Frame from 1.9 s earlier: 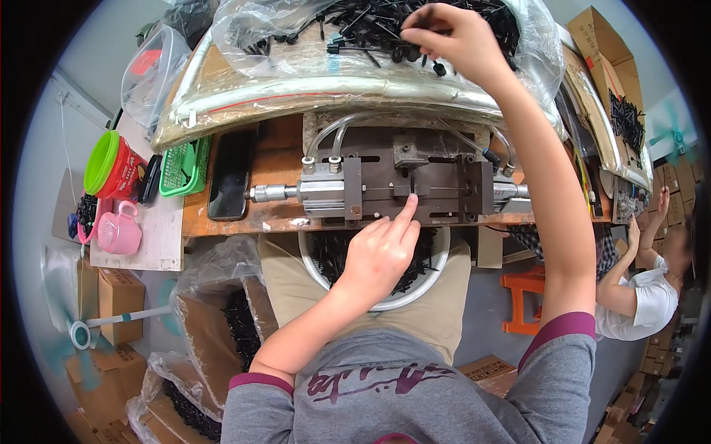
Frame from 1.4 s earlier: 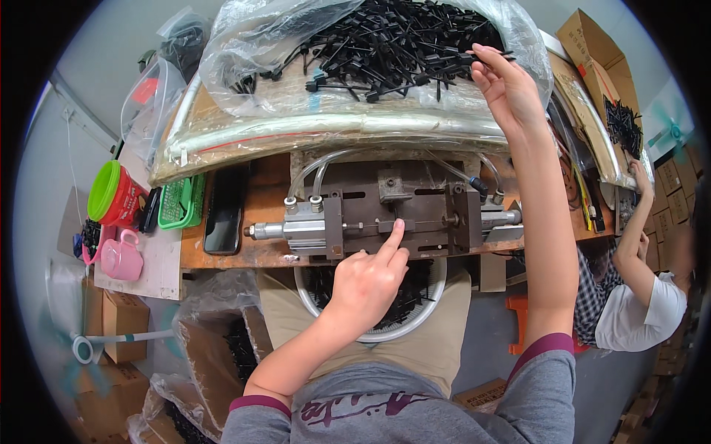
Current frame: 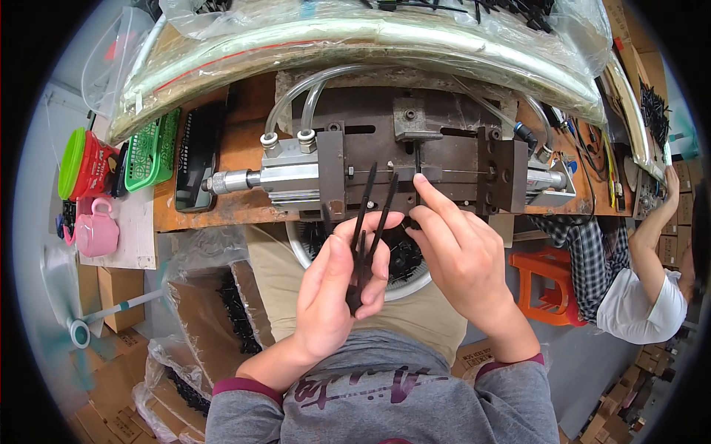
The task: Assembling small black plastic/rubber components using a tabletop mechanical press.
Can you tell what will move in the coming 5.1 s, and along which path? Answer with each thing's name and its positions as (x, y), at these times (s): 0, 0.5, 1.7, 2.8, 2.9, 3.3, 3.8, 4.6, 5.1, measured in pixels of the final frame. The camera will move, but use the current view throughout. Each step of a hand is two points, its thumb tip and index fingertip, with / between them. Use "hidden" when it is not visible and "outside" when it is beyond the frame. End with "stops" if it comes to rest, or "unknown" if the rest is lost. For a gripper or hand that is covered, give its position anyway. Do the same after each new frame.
bunch of black plastic stems: (362, 244) (376, 226) (378, 235) hidden hidden hidden hidden hidden hidden
black plastic stem with cylindrical head: hidden hidden hidden (416, 207) (444, 198) (420, 175) (419, 167) hidden hidden
black plastic stem with cylindrical head: hidden hidden hidden (382, 209) (369, 220) (385, 190) (377, 198) (421, 159) (418, 160)
left hand: (330, 227)/(390, 211) (361, 226)/(394, 185) (385, 246)/(404, 223) (401, 247)/(407, 184) (401, 285)/(397, 187) (368, 267)/(365, 192) (385, 270)/(380, 233) (417, 232)/(419, 215) (415, 237)/(416, 220)
right hand: (423, 238)/(422, 215) (404, 312)/(396, 289) (422, 272)/(428, 251) (423, 282)/(417, 257) (433, 256)/(434, 234) (425, 246)/(421, 226) (426, 234)/(426, 216) outside (466, 15)/outside

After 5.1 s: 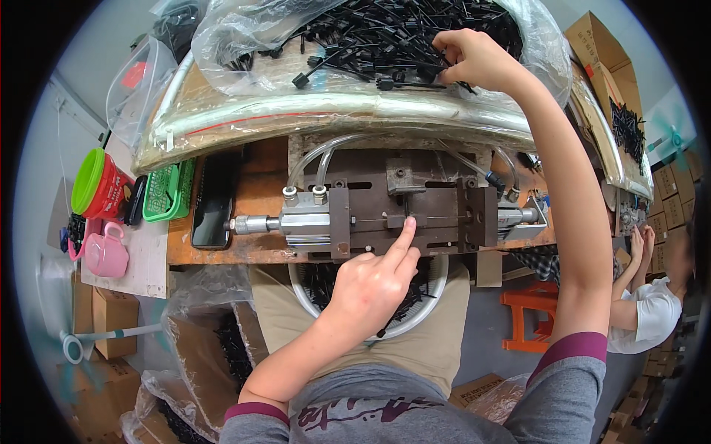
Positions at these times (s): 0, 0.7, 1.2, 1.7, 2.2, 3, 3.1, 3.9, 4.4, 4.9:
bunch of black plastic stems: (450, 58) (502, 74) (470, 236) (497, 241) (469, 254) hidden hidden hidden hidden hidden
black plastic stem with cylindrical head: hidden hidden (423, 240) (408, 221) (408, 235) hidden hidden hidden hidden hidden
black plastic stem with cylindrical head: hidden hidden hidden hidden (439, 290) (408, 215) (406, 223) hidden hidden hidden
black plastic stem with cylindrical head: hidden hidden hidden hidden hidden (484, 251) (466, 258) (409, 210) (407, 210) hidden
bunch of black plastic stems: hidden hidden hidden hidden hidden hidden hidden (428, 37) (453, 33) (500, 28)
left hand: (406, 276)/(406, 261) (424, 301)/(425, 259) (411, 284)/(412, 234) (407, 273)/(408, 255) (426, 310)/(441, 276) (409, 276)/(415, 251) (428, 295)/(435, 260) (405, 273)/(409, 256) (406, 273)/(408, 259) (426, 300)/(425, 246)
right hand: (446, 78)/(443, 56) (495, 79)/(499, 69) (481, 224)/(477, 194) (488, 229)/(481, 211) (452, 269)/(452, 252) (474, 248)/(479, 245) (462, 251)/(463, 249) (422, 69)/(435, 58) (446, 61)/(470, 58) (475, 33)/(482, 30)

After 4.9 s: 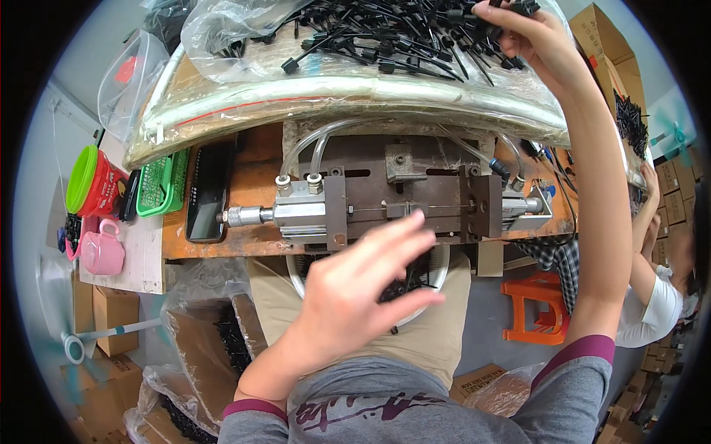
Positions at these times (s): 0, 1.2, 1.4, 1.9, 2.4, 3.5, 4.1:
bunch of black plastic stems: (505, 10) (469, 52) (509, 28) (483, 98) (522, 32) (454, 169) (500, 165)
black plastic stem with cylindrical head: hidden hidden hidden (456, 139) (430, 196) hidden hidden
black plastic stem with cylindrical head: hidden hidden hidden hidden hidden (432, 198) (411, 199)
left hand: (428, 294)/(427, 237) (405, 266)/(408, 248) (405, 262)/(406, 244) (436, 172)/(452, 126) (421, 260)/(425, 235) (420, 241)/(435, 216) (408, 262)/(410, 245)
right hand: (479, 14)/(486, 12) (477, 59)/(473, 45) (487, 30)/(496, 38) (474, 94)/(451, 102) (492, 35)/(494, 27) (441, 170)/(434, 163) (487, 167)/(485, 143)

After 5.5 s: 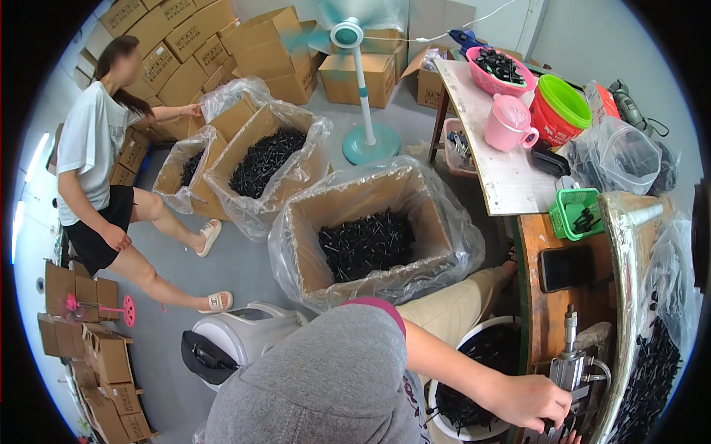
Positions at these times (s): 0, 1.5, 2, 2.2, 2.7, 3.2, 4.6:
black plastic stem with cylindrical head: hidden (626, 434) outside (550, 439) (550, 421) hidden hidden
black plastic stem with cylindrical head: hidden hidden hidden hidden (631, 388) (618, 409) hidden
black plastic stem with cylindrical head: hidden hidden hidden hidden hidden (624, 418) (553, 419)
left hand: (534, 435)/(547, 427) (516, 427)/(531, 427) (527, 436)/(543, 433) (619, 403)/(627, 402) (630, 385)/(636, 382) (605, 423)/(615, 418) (627, 410)/(633, 405)
right hand: outside/(581, 441) (620, 433)/(628, 430) outside (530, 443)/outside (515, 429)/(528, 433) (623, 419)/(627, 417) (516, 430)/(531, 430)

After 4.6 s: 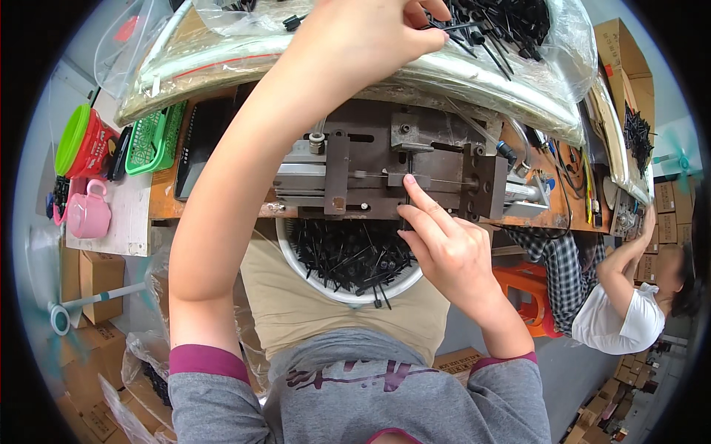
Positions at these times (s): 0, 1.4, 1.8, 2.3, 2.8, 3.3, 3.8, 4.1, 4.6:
black plastic stem with cylindrical head: hidden (428, 188) (406, 167) hidden hidden hidden hidden hidden hidden
black plastic stem with cylindrical head: hidden (451, 145) (504, 161) (467, 168) (436, 174) (412, 179) (398, 193) hidden hidden
black plastic stem with cylindrical head: hidden hidden hidden hidden hidden hidden (313, 3) (402, 172) (410, 165)
bunch of black plastic stems: hidden hidden hidden hidden hidden hidden hidden (354, 5) (464, 1)
left hand: (431, 35)/(427, 21) (424, 218)/(431, 182) (409, 236)/(406, 220) (447, 232)/(427, 212) (389, 61)/(356, 52) (337, 7)/(331, 5) (298, 4)/outside (400, 220)/(408, 194) (404, 237)/(403, 222)
right hand: (407, 235)/(412, 216) (465, 188)/(452, 151) (500, 173)/(501, 113) (480, 181)/(495, 164) (461, 220)/(464, 205) (413, 232)/(415, 219) (415, 141)/(423, 121) (365, 6)/outside outside

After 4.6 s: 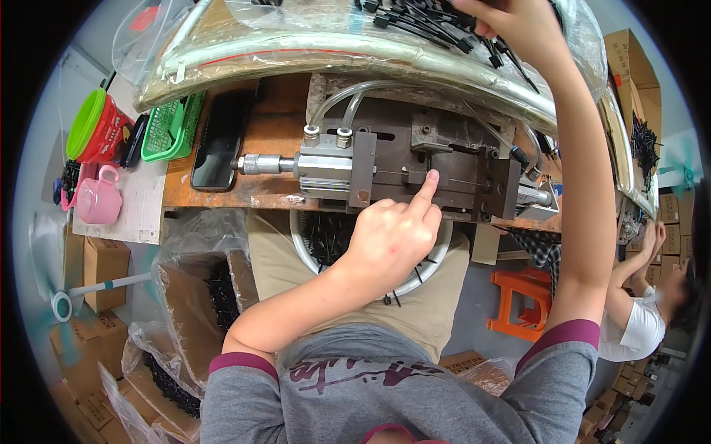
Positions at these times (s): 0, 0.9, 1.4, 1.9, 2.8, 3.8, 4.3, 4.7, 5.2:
bunch of black plastic stems: (489, 11) (520, 208) (478, 242) hidden hidden hidden hidden hidden hidden
black plastic stem with cylindrical head: hidden hidden (456, 240) (431, 171) hidden hidden hidden hidden hidden
black plastic stem with cylindrical head: hidden hidden hidden (501, 195) (429, 179) hidden hidden hidden hidden
black plastic stem with cylindrical head: hidden hidden hidden hidden (421, 38) (434, 200) hidden hidden hidden
black plastic stem with cylindrical head: hidden hidden hidden hidden hidden (495, 93) (428, 183) (427, 197) hidden
black plastic stem with cylindrical head: hidden hidden hidden hidden hidden hidden hidden (410, 103) (428, 170)
left hand: (420, 234)/(421, 220) (416, 241)/(424, 221) (448, 256)/(459, 222) (421, 234)/(424, 215) (414, 48)/(407, 31) (444, 133)/(443, 118) (412, 28)/(413, 19) (403, 149)/(418, 118) (419, 230)/(420, 217)
right hand: (468, 6)/(472, 0) (493, 183)/(498, 167) (468, 225)/(471, 199) (472, 211)/(499, 176) (422, 228)/(433, 205) (490, 129)/(492, 102) (427, 232)/(427, 216) (447, 164)/(450, 138) (464, 33)/(468, 23)

